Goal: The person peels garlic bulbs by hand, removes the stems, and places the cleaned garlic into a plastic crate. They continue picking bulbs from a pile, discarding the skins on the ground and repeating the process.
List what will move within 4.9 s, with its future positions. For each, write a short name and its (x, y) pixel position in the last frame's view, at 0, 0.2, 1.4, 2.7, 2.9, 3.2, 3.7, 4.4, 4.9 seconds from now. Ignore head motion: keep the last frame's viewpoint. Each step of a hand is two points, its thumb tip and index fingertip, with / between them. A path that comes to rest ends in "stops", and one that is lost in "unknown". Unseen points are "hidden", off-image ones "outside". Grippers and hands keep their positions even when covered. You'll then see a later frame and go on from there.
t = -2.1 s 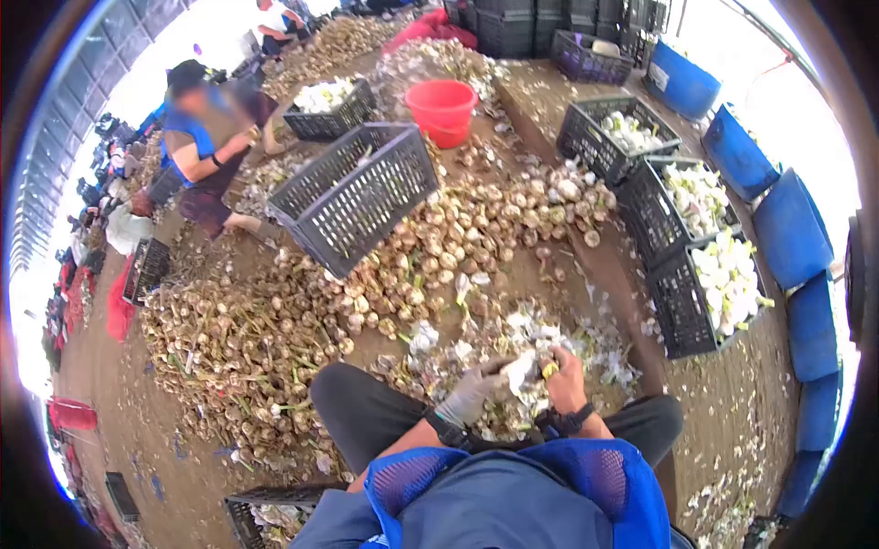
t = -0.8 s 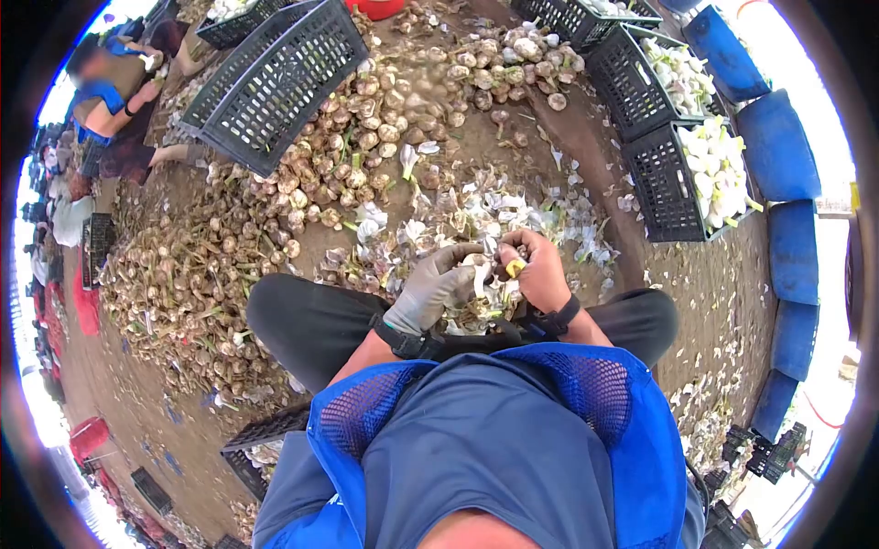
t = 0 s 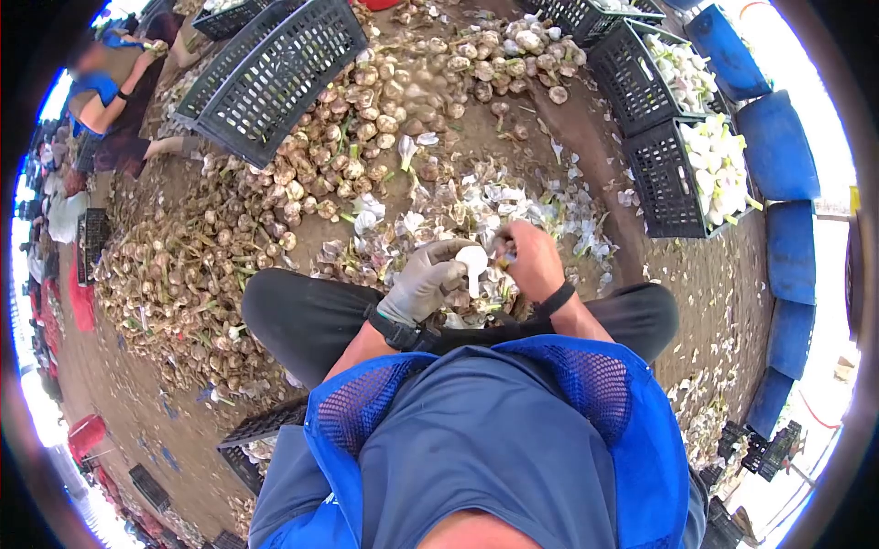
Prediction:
white garlic bulb with short stem: (472, 259) (467, 255) (603, 136) hidden hidden hidden hidden hidden hidden
small garlic bulb with green stem: hidden hidden hidden (520, 174) (519, 194) (485, 226) (474, 231) (483, 249) (483, 252)
left hand: (464, 267)/(475, 250) (461, 261)/(468, 243) (458, 252)/(458, 239) (508, 160)/(514, 162) (499, 189)/(503, 159) (496, 249)/(478, 200) (471, 241)/(467, 206) (486, 269)/(476, 221) (487, 276)/(479, 229)
right hand: (504, 251)/(503, 241) (502, 250)/(503, 239) (618, 151)/(612, 147) (527, 201)/(537, 171) (518, 203)/(517, 179) (490, 234)/(486, 214) (487, 248)/(487, 222) (496, 238)/(495, 234) (493, 238)/(491, 235)

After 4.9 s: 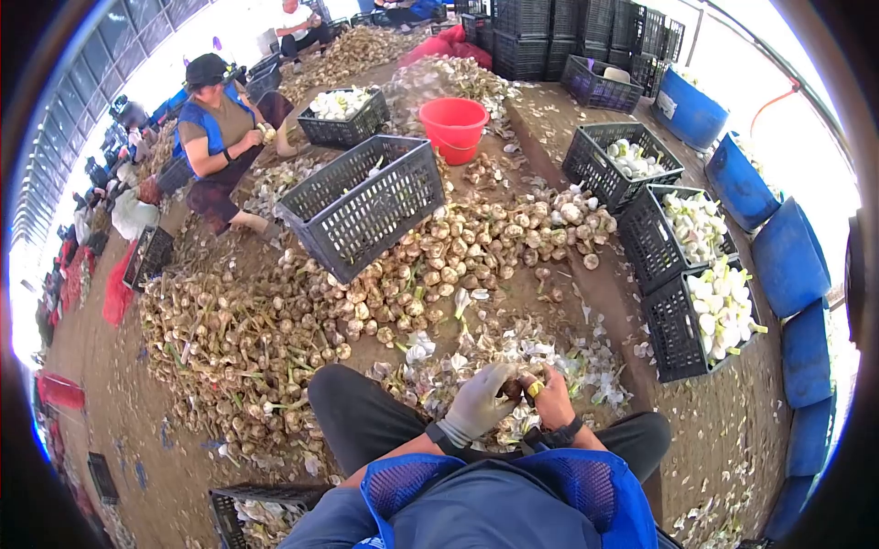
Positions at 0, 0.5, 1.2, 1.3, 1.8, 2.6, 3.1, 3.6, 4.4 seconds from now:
small garlic bulb with green stem: (514, 384) (510, 386) (506, 381) (505, 381) (503, 383) (490, 374) (489, 380) (489, 388) (495, 397)
left hand: (514, 400)/(514, 366) (509, 400)/(510, 368) (505, 383)/(515, 376) (510, 385)/(516, 377) (497, 375)/(508, 374) (476, 369)/(488, 363) (491, 386)/(496, 372) (492, 390)/(498, 381) (495, 404)/(501, 390)
right hand: (523, 375)/(521, 373) (520, 376)/(517, 374) (526, 385)/(523, 367) (525, 385)/(525, 369) (519, 393)/(520, 385) (544, 389)/(527, 368) (512, 385)/(506, 379) (512, 393)/(508, 388) (524, 388)/(523, 381)

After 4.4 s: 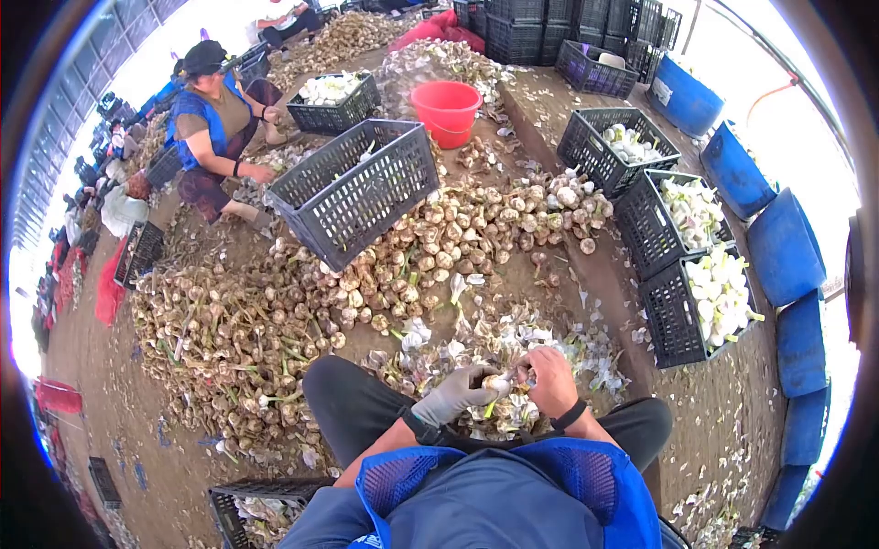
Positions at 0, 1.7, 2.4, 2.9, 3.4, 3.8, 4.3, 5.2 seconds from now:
garlic bulb with pale stem: hidden hidden hidden (506, 321) (485, 353) (483, 366) (477, 371) (477, 372)
left hand: (497, 393)/(502, 378) (486, 333)/(487, 337) (418, 304)/(412, 304) (496, 322)/(495, 317) (487, 373)/(479, 348) (486, 389)/(478, 360) (487, 393)/(475, 361) (480, 388)/(471, 362)
right hand: (526, 376)/(525, 369) (665, 249)/(659, 241) (534, 354)/(531, 348) (517, 330)/(517, 314) (504, 350)/(505, 345) (497, 357)/(496, 352) (486, 361)/(485, 350) (496, 371)/(490, 354)

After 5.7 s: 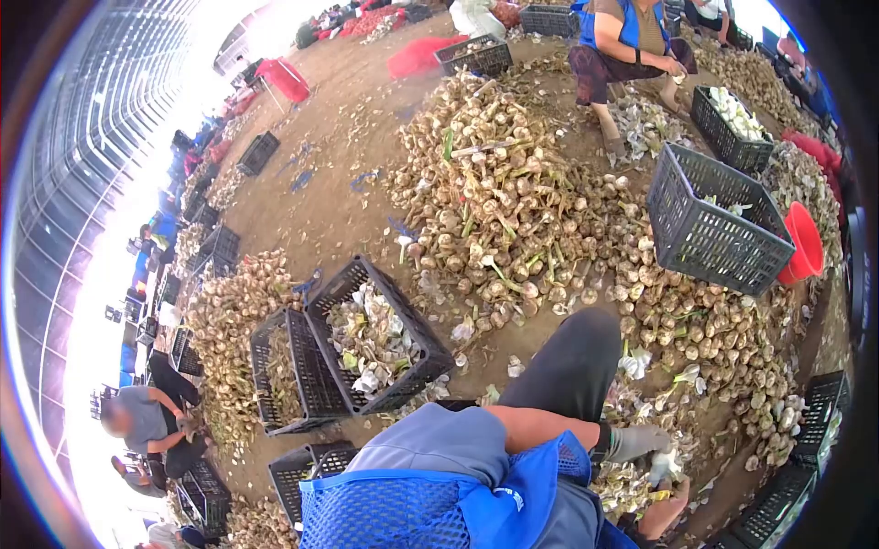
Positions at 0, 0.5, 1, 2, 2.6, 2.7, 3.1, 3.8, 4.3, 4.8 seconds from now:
garlic bulb with pale stem: (663, 457) (663, 471) (670, 467) (659, 473) (652, 473) (653, 477) (650, 474) (666, 461) (687, 486) (746, 507)
left hand: (669, 450)/(669, 455) (664, 467)/(673, 466) (670, 471)/(675, 462) (657, 476)/(664, 468) (645, 480)/(653, 471) (647, 485)/(660, 475) (644, 479)/(667, 462) (667, 458)/(670, 452) (690, 481)/(683, 474) (679, 400)/(691, 392)
right hand: (669, 477)/(670, 474) (682, 497)/(693, 485) (678, 490)/(690, 479) (688, 490)/(694, 488) (663, 494)/(666, 484) (671, 496)/(676, 485) (656, 489)/(662, 482) (668, 500)/(681, 487) (687, 495)/(690, 486) (737, 519)/(742, 512)

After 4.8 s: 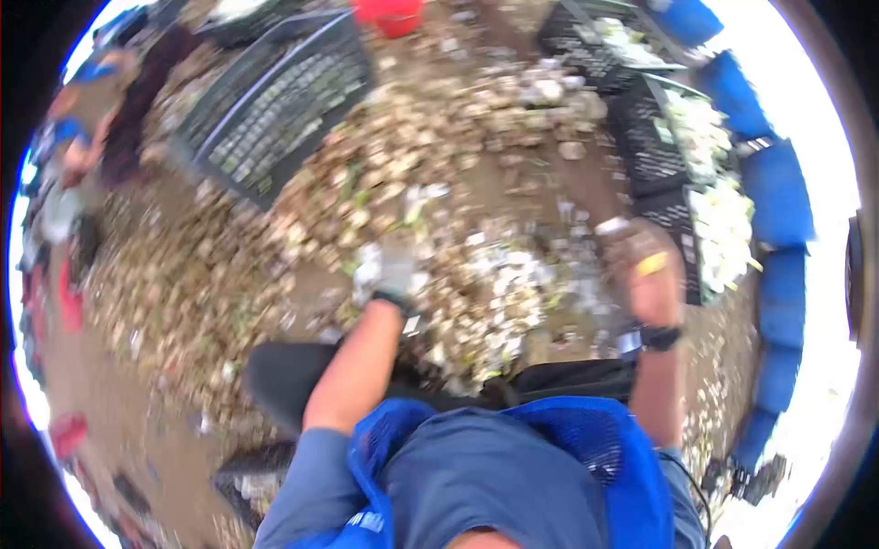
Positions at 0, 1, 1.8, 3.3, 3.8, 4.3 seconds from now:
large garlic bulb with thick green stem: hidden hidden (486, 287) (458, 346) (450, 350) (448, 334)
left hand: (416, 252)/(413, 233) (374, 225)/(368, 217) (482, 294)/(478, 250) (463, 372)/(464, 325) (422, 362)/(456, 338) (417, 321)/(451, 318)
right hand: (621, 252)/(616, 239) (538, 314)/(540, 297) (497, 303)/(491, 278) (490, 335)/(482, 327) (480, 333)/(476, 320) (483, 338)/(474, 326)

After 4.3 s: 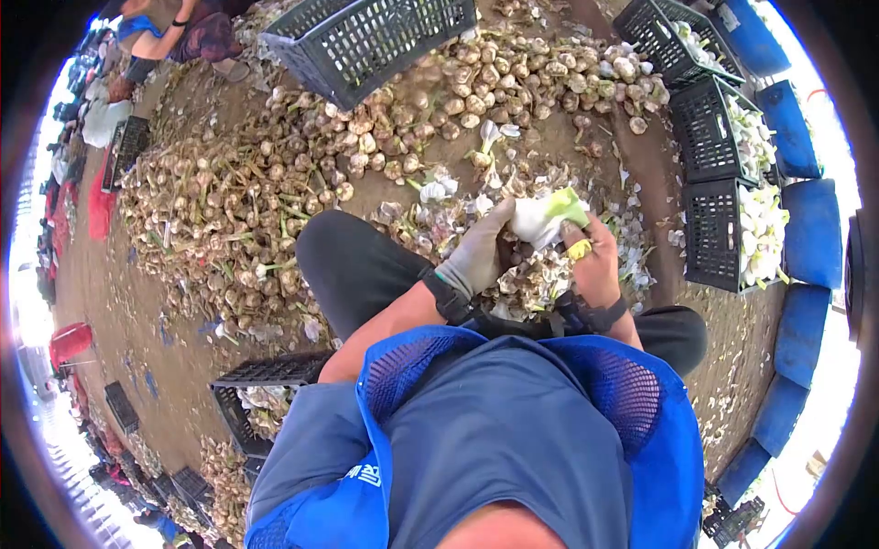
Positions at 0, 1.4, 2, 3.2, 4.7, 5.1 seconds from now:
large garlic bulb with thick green stem: (533, 220) (527, 235) (517, 234) (504, 236) (676, 250) (776, 301)
left hand: (508, 198)/(535, 209) (519, 242)/(544, 212) (524, 258)/(519, 197) (487, 208)/(512, 210) (598, 225)/(594, 218) (574, 217)/(572, 212)
right hand: (565, 227)/(558, 216) (584, 228)/(575, 206) (571, 237)/(572, 214) (623, 241)/(607, 218) (671, 264)/(678, 239) (774, 297)/(781, 305)

